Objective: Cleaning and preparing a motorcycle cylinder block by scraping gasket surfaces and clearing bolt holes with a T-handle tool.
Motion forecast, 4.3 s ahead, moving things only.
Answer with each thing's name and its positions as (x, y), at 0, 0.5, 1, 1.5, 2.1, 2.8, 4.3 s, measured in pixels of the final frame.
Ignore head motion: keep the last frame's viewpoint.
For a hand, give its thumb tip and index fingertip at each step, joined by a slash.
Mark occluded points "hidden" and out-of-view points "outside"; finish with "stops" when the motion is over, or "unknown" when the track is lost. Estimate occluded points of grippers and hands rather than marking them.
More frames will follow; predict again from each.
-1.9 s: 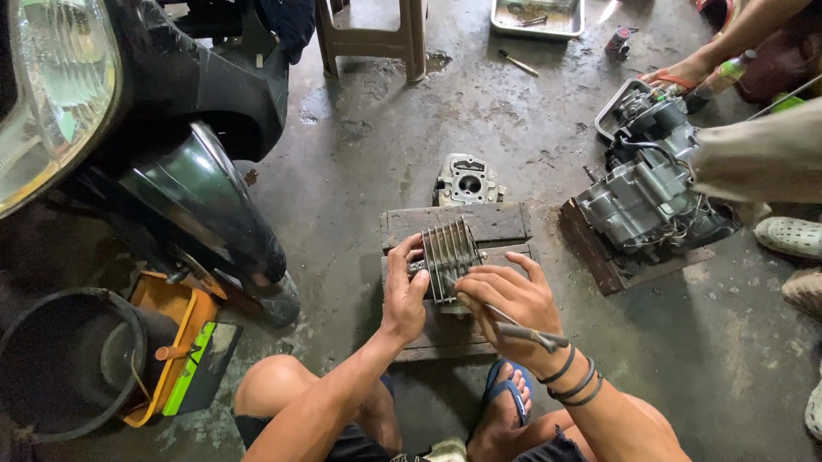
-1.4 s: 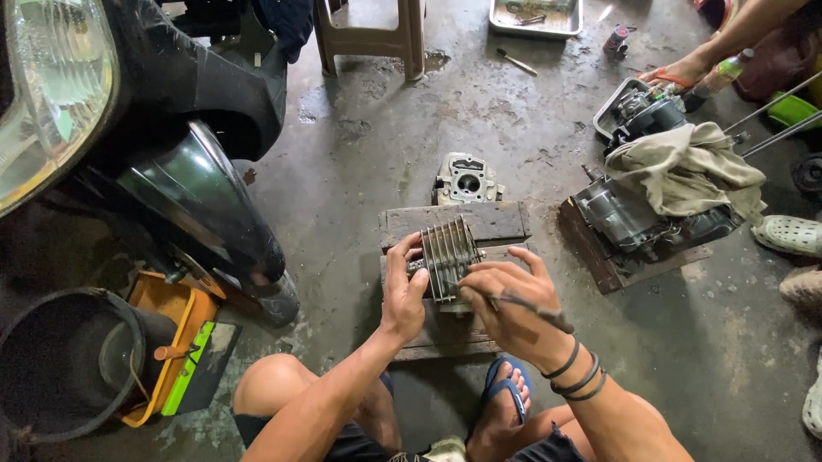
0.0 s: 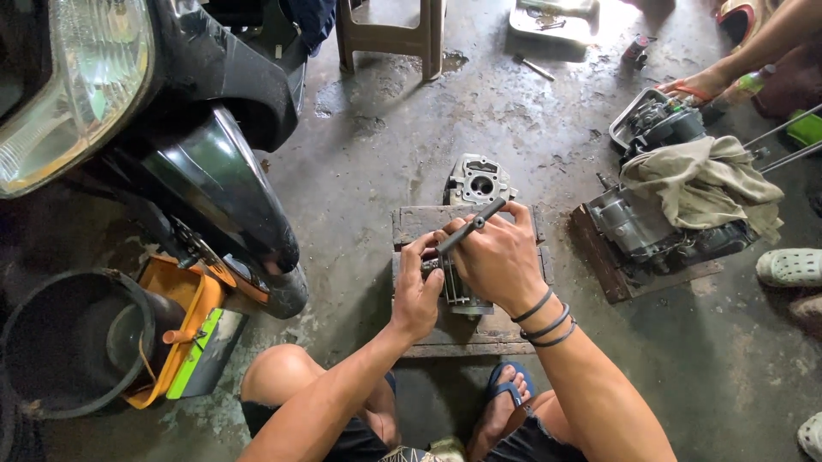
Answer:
metal T-handle tool: (473, 226) (465, 225) (454, 226) (480, 184) (479, 191) (462, 191) (440, 224)
right hand: (452, 238)/(451, 237) (448, 236)/(451, 238) (439, 234)/(451, 245) (448, 224)/(456, 233) (448, 226)/(456, 234) (444, 225)/(454, 232) (430, 231)/(444, 237)

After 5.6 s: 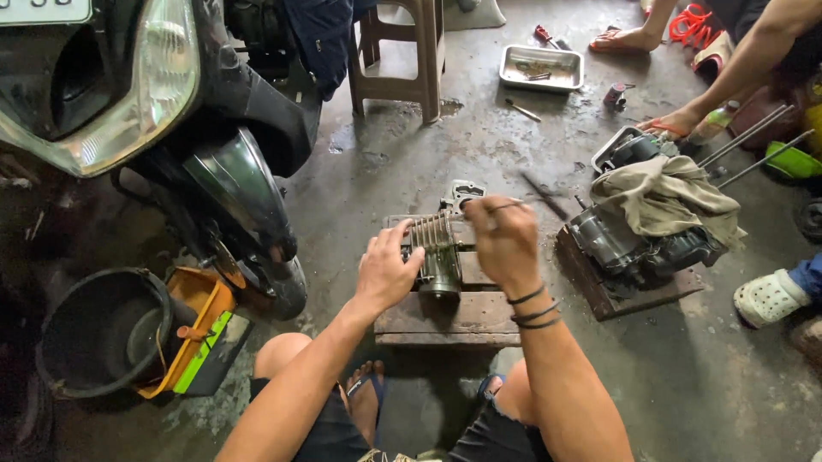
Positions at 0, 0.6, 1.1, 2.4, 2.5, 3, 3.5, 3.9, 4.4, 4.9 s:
finned metal cylinder block: (433, 252) (430, 253) (422, 254) (406, 252) (404, 253) (400, 254) stops
metal T-handle tool: (537, 198) (557, 234) (522, 235) (447, 270) (432, 267) (500, 205) (462, 227) (454, 226) (444, 226) (441, 229)
left hand: (424, 251)/(410, 219) (441, 261)/(418, 210) (412, 262)/(398, 212) (390, 255)/(374, 213) (386, 255)/(372, 213) (377, 257)/(367, 215) stops
right hand: (468, 206)/(467, 213) (501, 205)/(496, 203) (479, 216)/(474, 210) (442, 236)/(436, 230) (445, 229)/(438, 218) (450, 214)/(444, 231) (425, 238)/(429, 232) (427, 235)/(436, 232) stops

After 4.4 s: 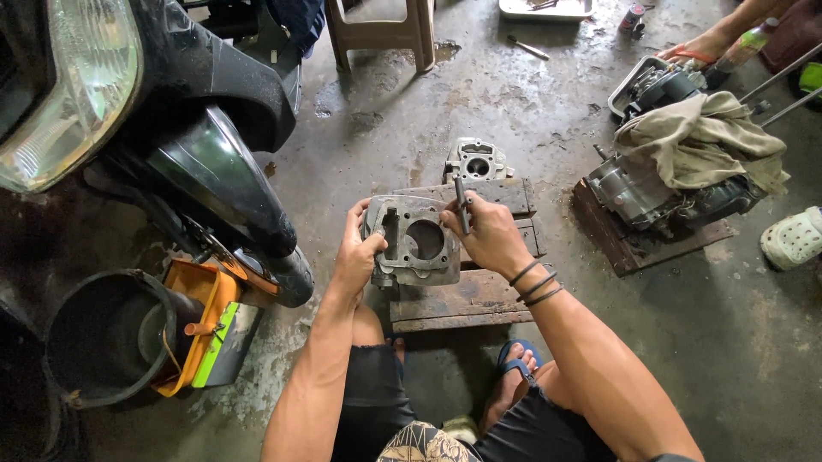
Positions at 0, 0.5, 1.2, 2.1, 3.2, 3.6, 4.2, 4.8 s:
finned metal cylinder block: (415, 240) (413, 241) (409, 240) (461, 245) (467, 249) (466, 247) (480, 247) (480, 247)
metal T-handle tool: (462, 205) (459, 208) (454, 203) (492, 206) (497, 204) (494, 204) (500, 210) (498, 212)
left hand: (385, 245)/(372, 200) (384, 246)/(372, 200) (384, 242)/(369, 200) (430, 232)/(427, 211) (430, 250)/(427, 244) (434, 245)/(426, 240) (490, 234)/(485, 215) (492, 225)/(480, 179)
right hand: (442, 216)/(450, 213) (444, 214)/(452, 217) (442, 228)/(457, 189) (492, 214)/(504, 204) (491, 227)/(500, 226) (495, 222)/(496, 219) (492, 221)/(506, 223) (527, 210)/(528, 195)

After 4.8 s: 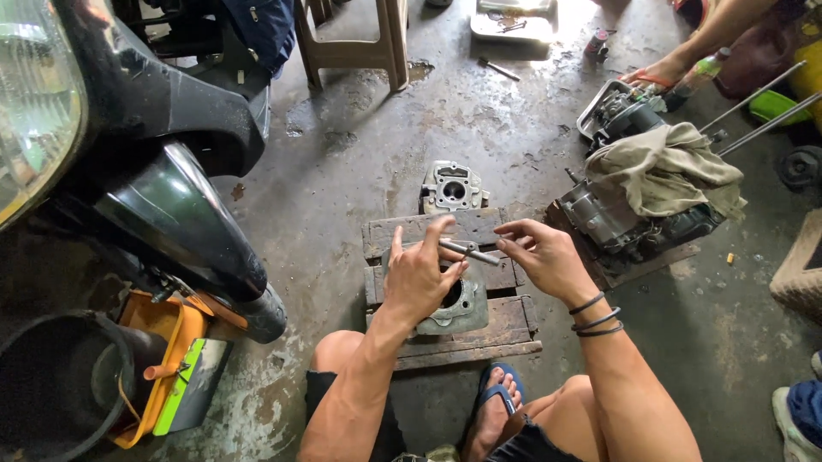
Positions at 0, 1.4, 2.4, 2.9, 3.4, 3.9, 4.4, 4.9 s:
finned metal cylinder block: (444, 295) (444, 295) (444, 295) (444, 295) (444, 295) (472, 283) (477, 279) (471, 274)
metal T-handle tool: (469, 252) (468, 249) (469, 244) (483, 230) (500, 229) (500, 241) (511, 239) (499, 238)
left hand: (463, 264)/(450, 219) (462, 262)/(460, 251) (405, 230)/(407, 222) (405, 264)/(409, 254) (460, 340)/(466, 313) (468, 277)/(460, 240) (462, 270)/(449, 231) (453, 268)/(437, 227)
right hand: (497, 247)/(498, 232) (470, 262)/(473, 252) (462, 259)/(464, 259) (473, 252)/(479, 254) (488, 254)/(496, 250) (485, 264)/(496, 262) (489, 262)/(499, 252) (486, 261)/(493, 253)

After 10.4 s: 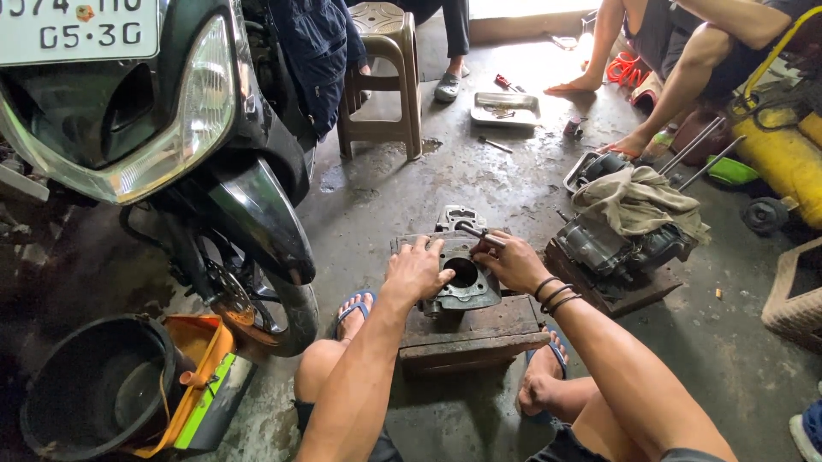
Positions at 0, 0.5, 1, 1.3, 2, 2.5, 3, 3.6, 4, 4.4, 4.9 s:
metal T-handle tool: (480, 236) (485, 214) (477, 237) (480, 242) (481, 238) (480, 237) (479, 237) (477, 238) (480, 232) (486, 239) (486, 238)
right hand: (472, 260)/(478, 256) (476, 239)/(479, 236) (471, 258)/(479, 256) (472, 255)/(481, 255) (472, 257)/(479, 256) (472, 259)/(480, 255) (468, 258)/(478, 253) (472, 257)/(477, 254) (472, 250)/(481, 249) (474, 257)/(486, 254) (476, 257)/(485, 255)

